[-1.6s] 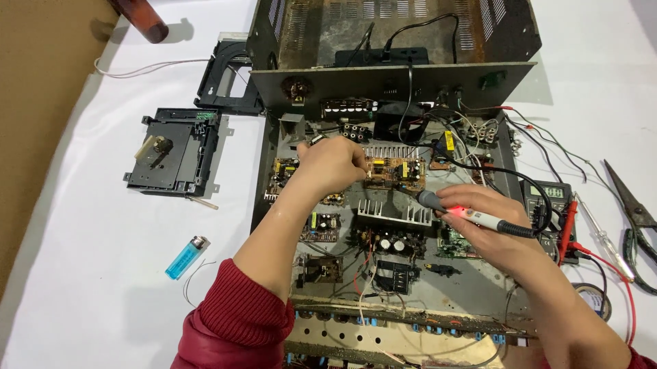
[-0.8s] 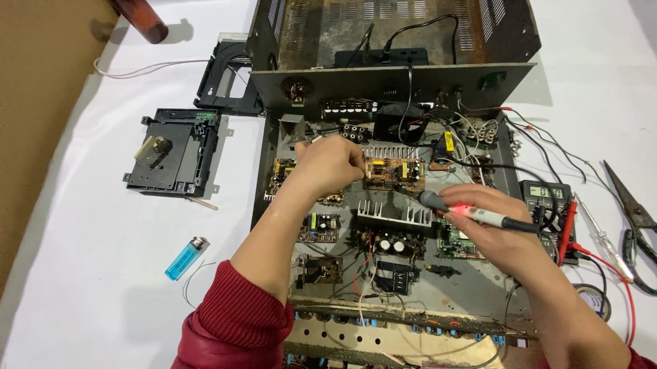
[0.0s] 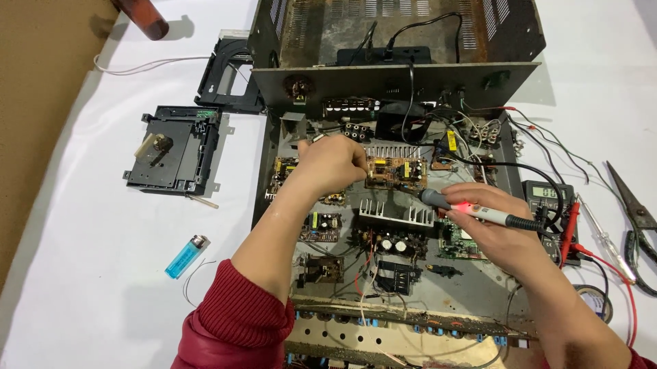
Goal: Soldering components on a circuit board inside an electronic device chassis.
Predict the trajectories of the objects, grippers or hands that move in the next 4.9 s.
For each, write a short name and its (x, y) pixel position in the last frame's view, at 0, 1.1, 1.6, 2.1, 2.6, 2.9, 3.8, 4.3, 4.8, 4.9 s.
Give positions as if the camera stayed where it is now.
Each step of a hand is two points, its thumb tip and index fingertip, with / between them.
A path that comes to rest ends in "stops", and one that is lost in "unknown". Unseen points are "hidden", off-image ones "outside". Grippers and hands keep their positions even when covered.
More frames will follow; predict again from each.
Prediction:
white and grey soldering iron: (465, 207) (464, 208) (466, 207) (466, 206) (463, 206) (463, 206) (463, 206) (463, 207) (469, 205) (477, 199)
left hand: (362, 173)/(363, 182) (359, 173)/(361, 182) (359, 170)/(363, 182) (361, 162)/(368, 171) (361, 162)/(368, 173) (360, 162)/(368, 174) (357, 159)/(369, 172) (359, 160)/(372, 171) (367, 155)/(375, 164) (364, 155)/(373, 165)
right hand: (448, 210)/(444, 201) (449, 211)/(443, 202) (448, 210)/(443, 201) (448, 207)/(445, 199) (446, 207)/(440, 198) (445, 207)/(442, 199) (445, 208)/(442, 199) (444, 208)/(441, 199) (449, 208)/(447, 194) (456, 199)/(454, 185)

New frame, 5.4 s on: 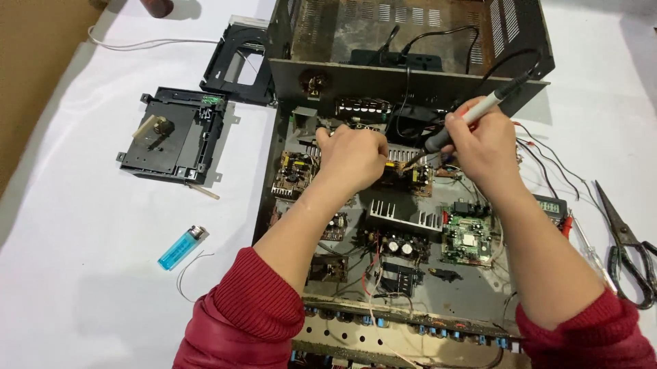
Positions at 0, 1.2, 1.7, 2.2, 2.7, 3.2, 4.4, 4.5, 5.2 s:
right hand: (450, 116)/(452, 124) (449, 122)/(453, 129) (448, 125)/(451, 128) (445, 129)/(449, 133) (442, 130)/(446, 135) (441, 132)/(445, 137) (447, 127)/(452, 130) stops

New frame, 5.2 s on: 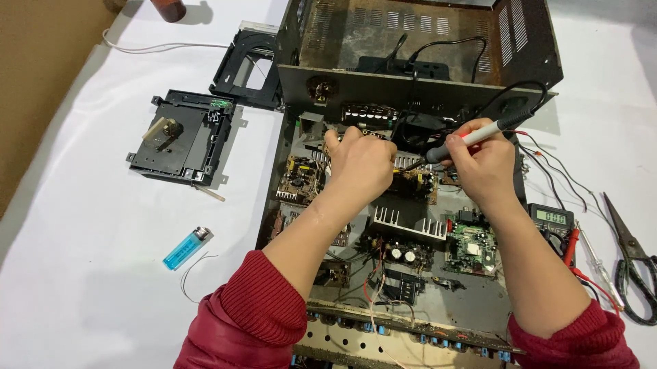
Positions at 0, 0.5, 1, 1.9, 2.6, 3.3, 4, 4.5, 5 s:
white and grey soldering iron: (461, 141) (459, 143) (458, 144) (451, 154) (436, 166) (442, 162) (448, 150) (433, 175) (429, 176)
left hand: (383, 161)/(385, 173) (383, 161)/(385, 174) (378, 158)/(384, 167) (363, 162)/(365, 171) (366, 170)/(366, 178) (363, 167)/(367, 175) (355, 140)/(362, 147) (352, 167)/(355, 171) (347, 168)/(348, 176)
right hand: (450, 137)/(456, 140) (448, 138)/(454, 142) (447, 139)/(453, 144) (438, 148)/(445, 155) (422, 162)/(426, 166) (424, 162)/(429, 163) (434, 148)/(441, 150) (421, 175)/(422, 167) (417, 176)/(417, 171)

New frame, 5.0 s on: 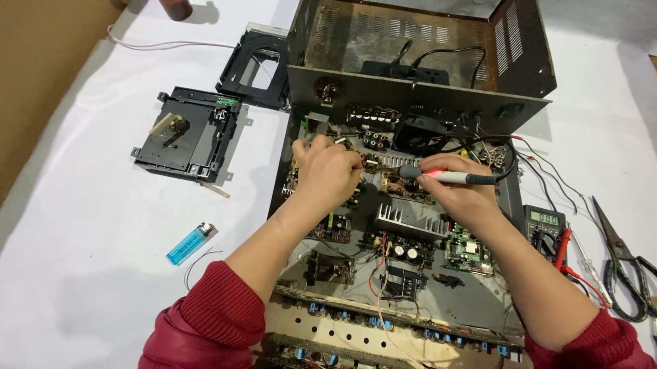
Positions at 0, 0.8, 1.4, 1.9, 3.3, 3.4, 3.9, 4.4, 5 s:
white and grey soldering iron: (432, 175) (424, 181) (428, 179) (429, 178) (434, 164) (431, 163) (429, 165) (427, 165) (419, 164)
left hand: (352, 167)/(353, 175) (352, 169)/(352, 179) (353, 166)/(355, 174) (357, 165)/(356, 176) (377, 151)/(372, 157) stops
right hand: (420, 176)/(420, 170) (412, 179)/(410, 176) (419, 179)/(418, 173) (419, 181)/(419, 175) (422, 164)/(425, 162) (421, 163)/(423, 162) (418, 164)/(418, 163) (417, 165)/(416, 164) (410, 166)/(410, 167)

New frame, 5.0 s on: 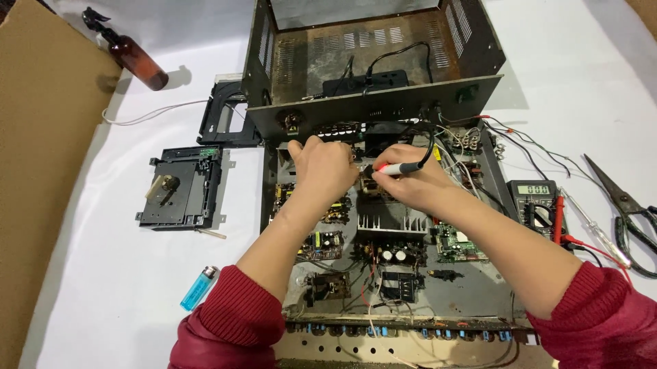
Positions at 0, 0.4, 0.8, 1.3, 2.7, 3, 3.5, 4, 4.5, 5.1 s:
white and grey soldering iron: (386, 168) (394, 169) (380, 186) (358, 181) (340, 181) (333, 176) (329, 166) (366, 148) (369, 155) (366, 162)
thin yellow and black hand tool: hidden (322, 184) (311, 195) (309, 197) hidden hidden hidden hidden hidden hidden
left hand: (344, 166)/(344, 170) (325, 185)/(324, 188) (312, 196)/(314, 200) (310, 197)/(311, 199) (311, 195)/(309, 194) (312, 194)/(309, 195) (314, 192)/(309, 196) (302, 187)/(306, 187) (312, 180)/(318, 184) (319, 189)/(320, 192)
right hand: (377, 171)/(378, 173) (379, 175)/(382, 171) (368, 191)/(369, 187) (348, 188)/(352, 184) (334, 186)/(333, 186) (322, 182)/(325, 181) (321, 178)/(325, 175) (350, 158)/(354, 155) (358, 167)/(359, 162) (353, 174)/(356, 168)

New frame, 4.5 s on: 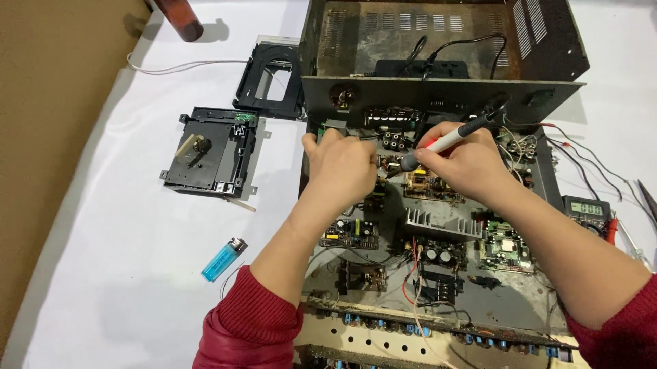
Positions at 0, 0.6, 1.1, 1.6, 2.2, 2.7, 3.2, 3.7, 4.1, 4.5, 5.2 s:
white and grey soldering iron: (434, 148) (427, 154) (419, 166) (438, 193) (424, 193) (417, 189) (433, 196) (423, 210) (421, 211) (416, 210) (415, 210)
thin yellow and black hand tool: hidden hidden hidden (352, 204) (348, 195) (350, 190) (348, 214) stops
left hand: (365, 164)/(369, 169) (369, 175)/(369, 179) (366, 177)/(366, 179) (358, 204)/(356, 206) (353, 196)/(353, 199) (353, 191)/(354, 193) (358, 212)/(356, 217) (350, 213)/(351, 215) stops
right hand: (420, 158)/(420, 152) (411, 164)/(414, 159) (406, 171)/(410, 166) (421, 199)/(424, 193) (410, 196)/(410, 194) (404, 193)/(405, 188) (413, 202)/(416, 199) (408, 213)/(406, 206) (407, 213)/(405, 209) (401, 213)/(399, 208) (399, 210)/(400, 207)

